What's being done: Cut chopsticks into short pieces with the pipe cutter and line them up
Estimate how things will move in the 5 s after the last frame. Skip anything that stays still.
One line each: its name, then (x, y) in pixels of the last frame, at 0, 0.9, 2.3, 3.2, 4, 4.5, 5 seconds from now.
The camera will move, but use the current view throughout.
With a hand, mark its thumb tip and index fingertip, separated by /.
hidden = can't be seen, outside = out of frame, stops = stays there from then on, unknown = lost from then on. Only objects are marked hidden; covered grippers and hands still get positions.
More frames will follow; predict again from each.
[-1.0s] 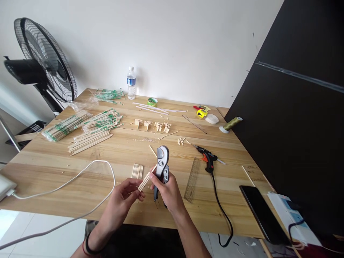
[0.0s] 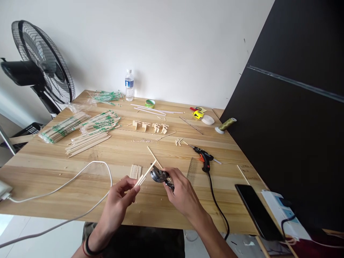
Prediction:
grey pipe cutter: (163, 178) (150, 175) (138, 177) (149, 172) (157, 166) (148, 163) (153, 167)
chopstick measuring jig: (126, 200) (121, 197) (94, 181) stops
partial chopstick piece: (146, 174) (143, 168) (130, 163) (121, 171) (122, 172) (128, 172) (131, 172)
short chopstick piece: hidden hidden hidden hidden (150, 180) (142, 174) (142, 174)
left hand: (142, 185)/(140, 189) (136, 180)/(135, 183) (130, 174)/(134, 167) (135, 188)/(142, 191) (122, 176)/(126, 166) (124, 178)/(133, 165) (127, 179)/(137, 165)
right hand: (167, 181)/(160, 172) (154, 179)/(154, 177) (140, 179)/(142, 176) (138, 177)/(136, 179) (150, 169)/(150, 174) (145, 169)/(143, 167) (147, 173)/(145, 171)

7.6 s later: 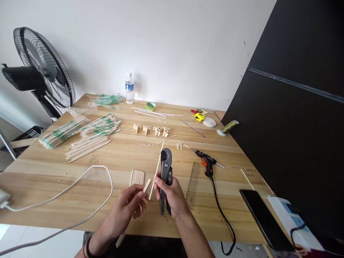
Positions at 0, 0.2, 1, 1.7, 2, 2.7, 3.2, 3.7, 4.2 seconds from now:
grey pipe cutter: (166, 173) (167, 174) (170, 174) (167, 176) (165, 175) (167, 177) (158, 189) (151, 184) (156, 175)
chopstick measuring jig: (134, 211) (137, 216) (137, 213) (135, 215) (133, 214) (128, 211) (131, 215) (124, 215) (104, 188)
long wooden chopstick: (156, 171) (157, 169) (159, 174) (156, 173) (155, 173) (151, 169) (162, 174) (150, 169) (151, 165)
left hand: (147, 191)/(150, 194) (151, 193)/(155, 200) (153, 198)/(159, 195) (148, 200)/(155, 193) (147, 200)/(154, 193) (145, 189)/(145, 198) (146, 196)/(146, 205) (141, 191)/(140, 199) (120, 172)/(118, 173)
right hand: (154, 175)/(154, 179) (153, 175)/(154, 178) (155, 175)/(157, 177) (152, 178)/(153, 178) (151, 178)/(151, 177) (158, 178)/(155, 173) (165, 190)/(154, 183) (155, 187)/(154, 184) (158, 179)/(160, 179)

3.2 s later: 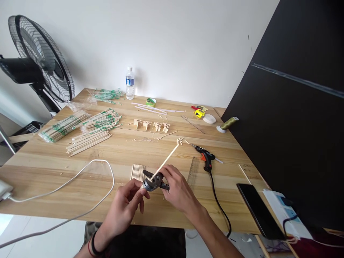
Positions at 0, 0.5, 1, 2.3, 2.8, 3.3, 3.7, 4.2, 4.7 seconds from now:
grey pipe cutter: (157, 182) (151, 177) (156, 169) (154, 179) (155, 178) (161, 178) (168, 176) (169, 175) (175, 170)
chopstick measuring jig: (132, 205) (125, 204) (105, 179) (102, 178) stops
long wooden chopstick: (162, 166) (151, 162) (151, 159) (148, 169) (148, 167) (155, 163) (162, 160) (165, 155) (152, 144)
left hand: (147, 188)/(147, 196) (142, 183)/(141, 190) (120, 165)/(119, 167) (143, 205)/(151, 169) (147, 201)/(152, 169) (160, 176)/(161, 168) (166, 170)/(167, 165) (165, 167)/(168, 165) (153, 161)/(157, 160)
right hand: (165, 183)/(155, 175) (155, 180)/(154, 177) (158, 173)/(160, 173) (159, 182)/(160, 182) (159, 181)/(161, 181) (160, 180)/(163, 180) (166, 177)/(167, 176) (167, 175)/(168, 174) (174, 172)/(174, 171)

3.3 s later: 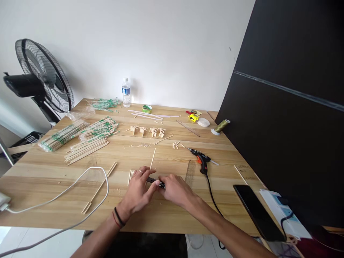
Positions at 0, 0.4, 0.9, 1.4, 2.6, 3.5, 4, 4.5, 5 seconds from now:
grey pipe cutter: (157, 183) (165, 181) (166, 179) (172, 174) (180, 178) (178, 177) stops
long wooden chopstick: (150, 168) (158, 164) (161, 159) (147, 149) (168, 178) stops
short chopstick piece: hidden hidden hidden (149, 178) (143, 176) stops
left hand: (156, 180)/(157, 172) (162, 174)/(163, 170) (161, 171)/(164, 169) (149, 165)/(153, 164) (140, 178)/(146, 162) (127, 184)/(134, 168) (127, 183)/(133, 168) (128, 183)/(135, 169) (112, 172)/(110, 174)
right hand: (157, 184)/(160, 185) (163, 181)/(164, 180) (164, 179)/(165, 179) (170, 176)/(170, 176) (167, 177)/(166, 181) stops

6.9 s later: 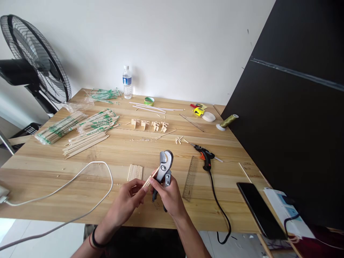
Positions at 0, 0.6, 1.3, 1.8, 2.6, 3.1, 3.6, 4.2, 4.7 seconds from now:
grey pipe cutter: (164, 174) (166, 177) (154, 187) (154, 190) (146, 177) (161, 170) (150, 178) (139, 175) (140, 170)
chopstick measuring jig: (132, 204) (126, 199) (132, 203) (133, 206) (122, 200) (106, 182) (100, 179) stops
long wooden chopstick: (150, 178) (147, 170) (155, 179) (157, 180) (142, 170) (153, 165) (143, 172) (131, 161) (112, 152)
left hand: (150, 186)/(149, 190) (142, 182)/(141, 190) (143, 193)/(146, 197) (142, 195)/(142, 204) (137, 182)/(138, 187) (121, 167)/(119, 171) (143, 182)/(148, 166) (135, 178)/(141, 168) (119, 170)/(123, 162)
right hand: (150, 176)/(152, 179) (168, 180)/(164, 174) (167, 186)/(155, 174) (166, 188)/(155, 176) (149, 182)/(152, 180) (161, 173)/(163, 175) (154, 181)/(156, 182) (139, 176)/(142, 174) (144, 174)/(146, 174)

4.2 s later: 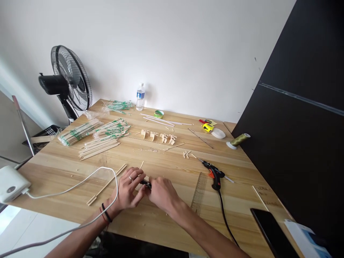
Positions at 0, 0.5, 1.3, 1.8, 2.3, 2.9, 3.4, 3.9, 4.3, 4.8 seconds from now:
grey pipe cutter: (146, 184) (147, 179) (172, 182) (163, 177) (156, 176) (159, 178) (163, 179) (164, 178) (169, 173) (172, 173)
chopstick measuring jig: (107, 184) (107, 184) (107, 184) (107, 184) (107, 184) (107, 184) (107, 184) (114, 181) (143, 181) (147, 189)
long wooden chopstick: (140, 169) (124, 158) (124, 176) (135, 181) stops
short chopstick piece: hidden hidden (162, 189) (156, 186) (151, 186) stops
left hand: (143, 186)/(149, 178) (129, 176)/(133, 169) (121, 176)/(123, 173) (134, 178)/(135, 175) (132, 190)/(143, 172) (134, 188)/(143, 173) (135, 189)/(145, 172) (124, 169)/(121, 169) (151, 175)/(149, 175) (102, 153)/(102, 154)
right hand: (146, 186)/(148, 184) (151, 184)/(153, 184) (161, 180)/(162, 188) (157, 182)/(157, 183) (151, 183)/(152, 176) (154, 182)/(152, 177) (155, 180)/(154, 178) (159, 177)/(161, 189) (160, 170)/(154, 171) (161, 168)/(160, 179)

